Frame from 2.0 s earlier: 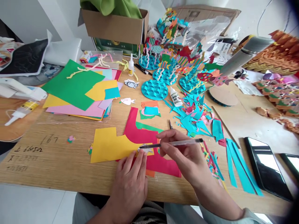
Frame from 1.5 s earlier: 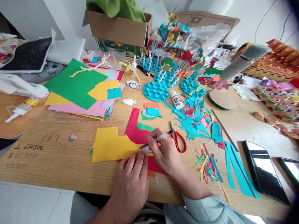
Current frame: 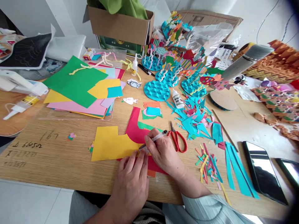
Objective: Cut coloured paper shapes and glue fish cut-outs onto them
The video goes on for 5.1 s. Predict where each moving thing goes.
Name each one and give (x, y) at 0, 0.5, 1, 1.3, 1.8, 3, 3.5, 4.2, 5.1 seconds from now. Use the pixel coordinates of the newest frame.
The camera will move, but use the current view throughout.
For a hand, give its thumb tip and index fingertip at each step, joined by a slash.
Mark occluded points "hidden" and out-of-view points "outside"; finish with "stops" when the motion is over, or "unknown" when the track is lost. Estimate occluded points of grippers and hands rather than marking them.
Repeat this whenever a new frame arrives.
clear pen with black ends: (154, 139) (154, 139) (156, 137) (157, 137) (157, 137) (158, 134) (158, 134) (159, 134) (161, 134)
left hand: (143, 171)/(147, 155) (142, 170)/(147, 155) (142, 170)/(148, 154) (143, 171)/(148, 155) (146, 172)/(147, 155) (146, 166)/(149, 158) stops
right hand: (147, 138)/(149, 146) (148, 136)/(151, 144) (150, 135)/(153, 142) (152, 133)/(155, 141) (153, 134)/(156, 142) (151, 136)/(154, 141) (152, 136)/(155, 141) stops

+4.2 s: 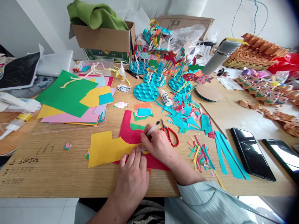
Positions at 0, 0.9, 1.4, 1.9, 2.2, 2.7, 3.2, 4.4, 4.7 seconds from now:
left hand: (141, 164)/(144, 158) (141, 163)/(144, 156) (141, 164)/(143, 156) (141, 164)/(144, 155) (141, 164)/(144, 152) stops

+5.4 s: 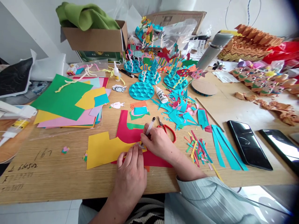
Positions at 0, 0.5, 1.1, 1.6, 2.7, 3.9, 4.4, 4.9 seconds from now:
clear pen with black ends: (148, 130) (148, 131) (151, 133) (153, 131) (156, 129) (154, 132) stops
right hand: (144, 136)/(146, 138) (142, 139)/(146, 141) (145, 137)/(148, 140) (147, 136)/(149, 139) (151, 134)/(152, 137) (149, 137)/(152, 140) stops

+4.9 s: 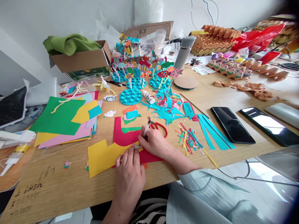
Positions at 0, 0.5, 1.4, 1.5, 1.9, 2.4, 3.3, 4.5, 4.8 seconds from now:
clear pen with black ends: (145, 132) (151, 128) (153, 148) (152, 148) (152, 148) (153, 146) (155, 156) (160, 155) (160, 155)
left hand: (136, 162)/(139, 150) (128, 157)/(138, 151) (132, 157)/(137, 151) (132, 157)/(137, 150) (133, 158)/(137, 150) stops
right hand: (141, 137)/(143, 139) (141, 134)/(145, 135) (144, 148)/(145, 152) (144, 148)/(145, 152) (144, 148)/(144, 152) (144, 146)/(145, 149) (148, 155)/(145, 155) (150, 152)/(149, 153) (151, 152)/(149, 153)

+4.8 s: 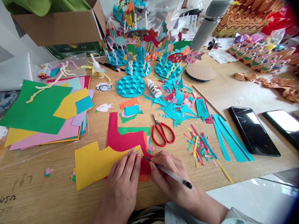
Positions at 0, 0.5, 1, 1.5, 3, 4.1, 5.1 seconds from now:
clear pen with black ends: (167, 171) (168, 171) (168, 172) (168, 168) (168, 161) (169, 162) (170, 163)
right hand: (154, 165)/(153, 168) (155, 165)/(153, 168) (155, 165)/(153, 167) (154, 162)/(153, 161) (154, 157)/(154, 160) (155, 158)/(154, 162) (155, 159)/(156, 163)

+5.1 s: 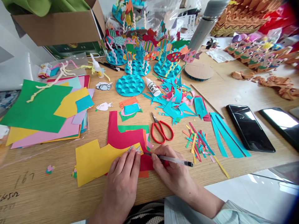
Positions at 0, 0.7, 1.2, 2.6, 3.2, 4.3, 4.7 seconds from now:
clear pen with black ends: (169, 159) (176, 161) (168, 157) (147, 162) (148, 162) (148, 166) (148, 168)
left hand: (132, 167)/(139, 154) (128, 166)/(138, 153) (123, 160)/(134, 147) (124, 157)/(134, 152) (125, 157)/(134, 152) (130, 154)/(132, 155) (131, 154)/(131, 156)
right hand: (154, 155)/(155, 160) (159, 158)/(159, 160) (155, 158)/(155, 158) (136, 164)/(136, 167) (139, 163)/(140, 168) (137, 166)/(137, 170) (137, 167)/(138, 172)

